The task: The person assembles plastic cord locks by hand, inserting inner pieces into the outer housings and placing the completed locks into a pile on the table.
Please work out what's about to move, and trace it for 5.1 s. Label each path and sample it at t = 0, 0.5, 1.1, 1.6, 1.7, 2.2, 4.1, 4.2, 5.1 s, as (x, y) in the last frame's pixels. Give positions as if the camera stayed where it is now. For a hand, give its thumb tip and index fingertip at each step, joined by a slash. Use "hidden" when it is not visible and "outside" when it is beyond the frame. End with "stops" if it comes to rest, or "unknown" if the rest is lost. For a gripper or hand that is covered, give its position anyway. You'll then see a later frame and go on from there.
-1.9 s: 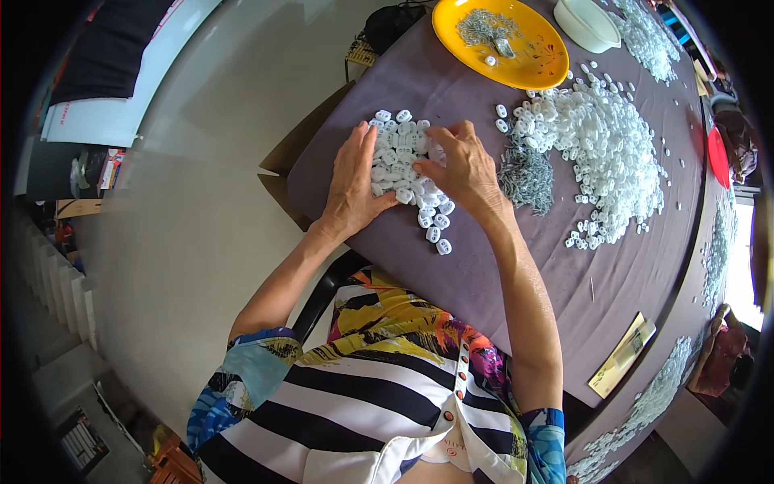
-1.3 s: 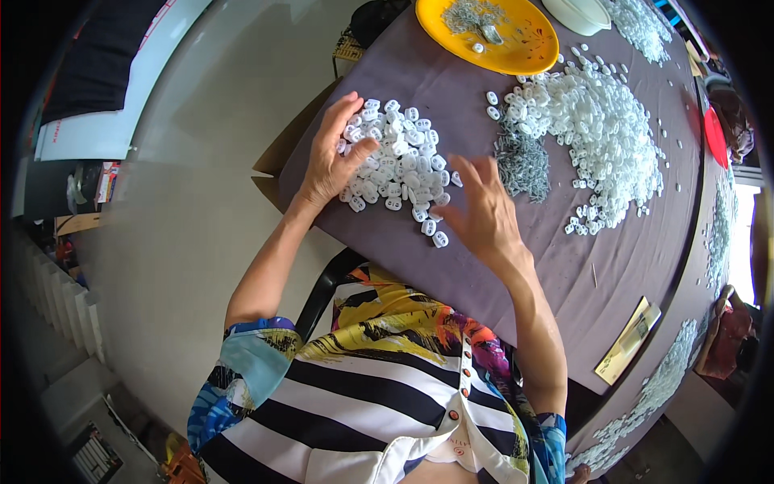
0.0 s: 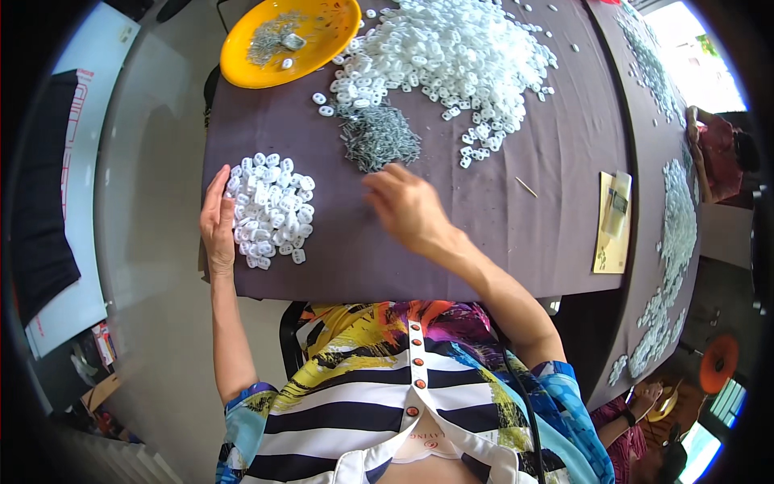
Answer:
white cord lock inner piece: hidden (465, 151) (452, 174) (403, 199) (385, 203) (378, 202) (410, 202) (410, 202) (400, 197)
left hand: (231, 195)/(227, 170) (210, 180)/(216, 168) (432, 185)/(440, 172) (401, 204)/(399, 204) (387, 206)/(386, 208) (373, 202)/(375, 196) (410, 200)/(411, 199) (410, 200)/(411, 199) (395, 192)/(395, 198)
right hand: (376, 194)/(372, 181) (476, 153)/(472, 147) (457, 171)/(458, 167) (412, 188)/(409, 186) (408, 180)/(405, 177) (384, 178)/(385, 172) (417, 199)/(420, 182) (417, 199)/(420, 181) (409, 187)/(405, 177)

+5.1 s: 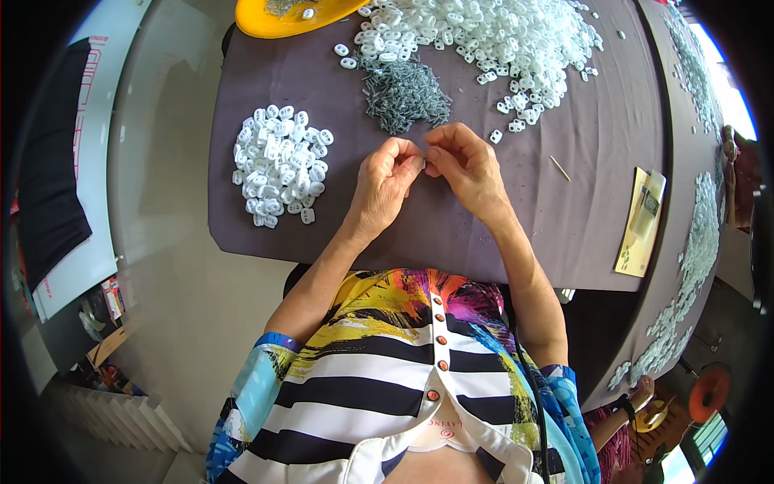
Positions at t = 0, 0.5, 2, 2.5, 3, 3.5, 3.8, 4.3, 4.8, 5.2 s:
white cord lock inner piece: (423, 161) (421, 158) (415, 156) (416, 159) (423, 162) (447, 170) (446, 166) (440, 169) (442, 163) (456, 158)
small grey metal pin: hidden hidden hidden hidden (427, 155) (450, 163) (451, 163) (444, 166) (444, 159) hidden
left hand: (419, 156)/(418, 162) (420, 152)/(419, 160) (412, 141)/(416, 153) (416, 145)/(418, 156) (423, 147)/(423, 156) (442, 158)/(444, 153) (439, 159)/(443, 154) (437, 162)/(440, 160) (440, 155)/(442, 153) (450, 150)/(453, 154)
right hand: (435, 152)/(431, 140) (431, 157)/(431, 141) (428, 143)/(427, 129) (432, 135)/(426, 121) (434, 152)/(427, 146) (459, 160)/(453, 159) (461, 160)/(455, 158) (450, 164)/(446, 165) (451, 161)/(446, 162) (497, 147)/(495, 139)

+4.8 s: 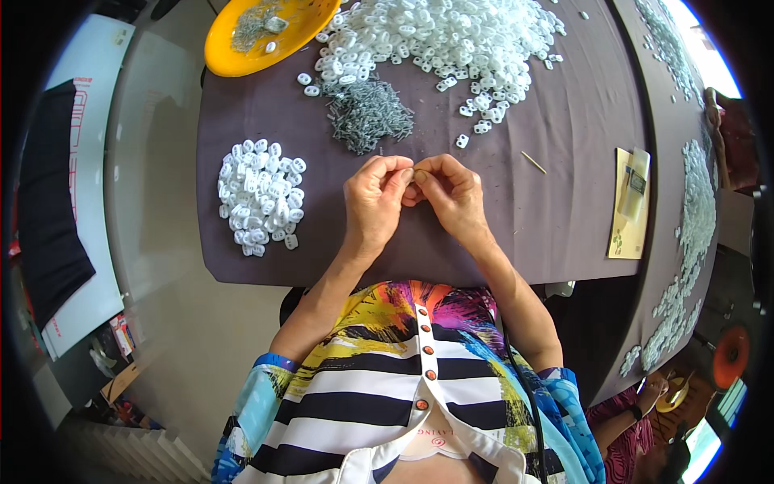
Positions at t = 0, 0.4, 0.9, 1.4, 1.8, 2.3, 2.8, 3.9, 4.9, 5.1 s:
white cord lock inner piece: (412, 174) (426, 168) (418, 158) (425, 159) (453, 157) (450, 165) (448, 163) (448, 169) (440, 163) (440, 165)
white oval cord lock housing: hidden hidden hidden (488, 109) (474, 144) (458, 157) (455, 159) (456, 158) (445, 155) (446, 156)
left hand: (409, 167)/(412, 164) (419, 161)/(423, 164) (413, 155)/(416, 156) (418, 154)/(422, 154) (445, 146)/(448, 149) (442, 152)/(447, 152) (441, 155)/(446, 153) (445, 159)/(446, 158) (436, 159)/(440, 155) (438, 160)/(441, 152)
right hand: (422, 171)/(417, 173) (466, 151)/(464, 143) (500, 108)/(499, 102) (489, 105)/(489, 97) (479, 142)/(478, 134) (466, 162)/(462, 145) (462, 170)/(457, 152) (468, 156)/(458, 143) (454, 155)/(448, 147) (455, 155)/(449, 149)

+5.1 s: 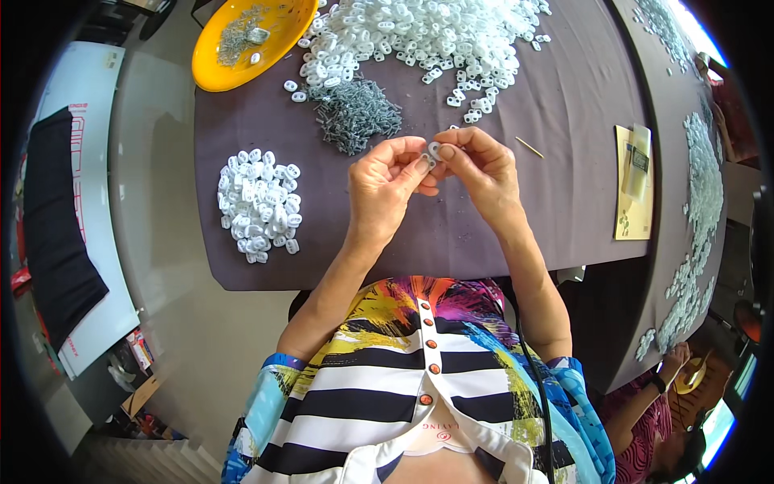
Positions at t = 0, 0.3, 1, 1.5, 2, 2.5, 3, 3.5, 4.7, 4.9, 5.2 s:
left hand: (427, 154)/(429, 146) (424, 156)/(422, 145) (424, 152)/(420, 140) (422, 148)/(431, 146) (421, 149)/(430, 151) (419, 144)/(426, 142) (414, 141)/(419, 145) (416, 137)/(422, 152) (413, 139)/(419, 145) stops
right hand: (444, 148)/(437, 142) (440, 152)/(434, 147) (437, 159)/(428, 136) (438, 163)/(429, 141) (437, 158)/(438, 135) (425, 168)/(423, 134) (417, 165)/(415, 136) (419, 166)/(420, 139) (423, 160)/(418, 128) stops

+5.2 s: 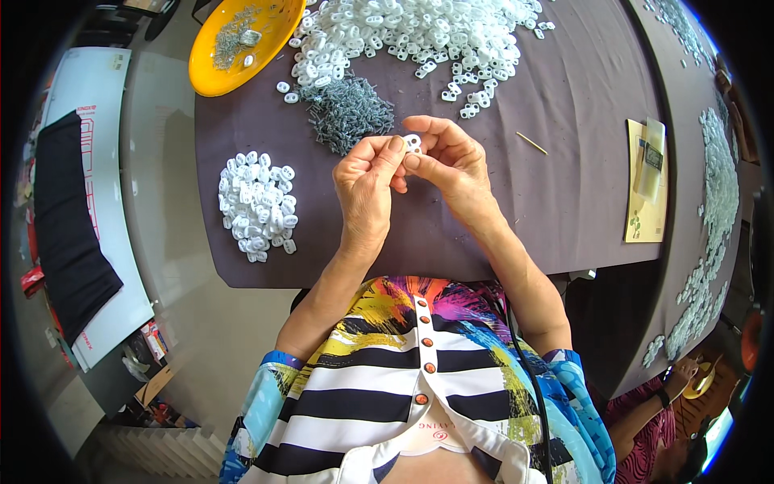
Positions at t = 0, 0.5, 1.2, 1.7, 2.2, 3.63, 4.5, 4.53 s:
right hand: (409, 157)/(407, 123) (405, 160)/(400, 132) (404, 158)/(397, 136) (405, 158)/(396, 135) (405, 160)/(395, 137) (413, 156)/(407, 136) stops

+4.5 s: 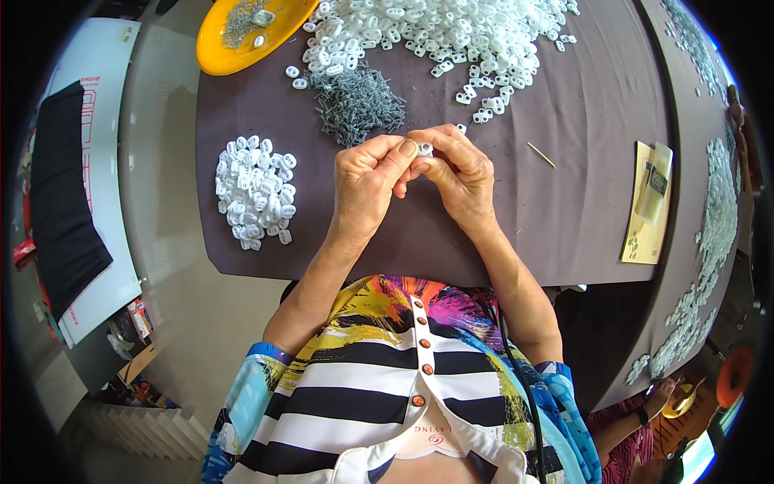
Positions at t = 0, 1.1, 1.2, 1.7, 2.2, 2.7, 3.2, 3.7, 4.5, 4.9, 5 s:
white oval cord lock housing: (424, 149) (409, 140) (408, 140) (389, 144) (314, 172) (309, 169) (300, 188) hidden hidden hidden hidden
left hand: (412, 141)/(423, 152) (396, 131)/(405, 148) (395, 131)/(404, 149) (375, 137)/(380, 155) (305, 164)/(311, 176) (299, 164)/(305, 177) (296, 182)/(292, 187) (308, 168)/(306, 175) (399, 79)/(395, 80) (451, 71)/(441, 61) (454, 73)/(445, 64)
right hand: (415, 162)/(414, 138) (411, 151)/(405, 126) (411, 152)/(405, 126) (397, 187)/(411, 178) (555, 158)/(558, 155) (465, 166)/(465, 165) (464, 163)/(465, 162) (389, 142)/(388, 136) (380, 158)/(382, 145) (386, 167)/(377, 151) (389, 166)/(378, 148)

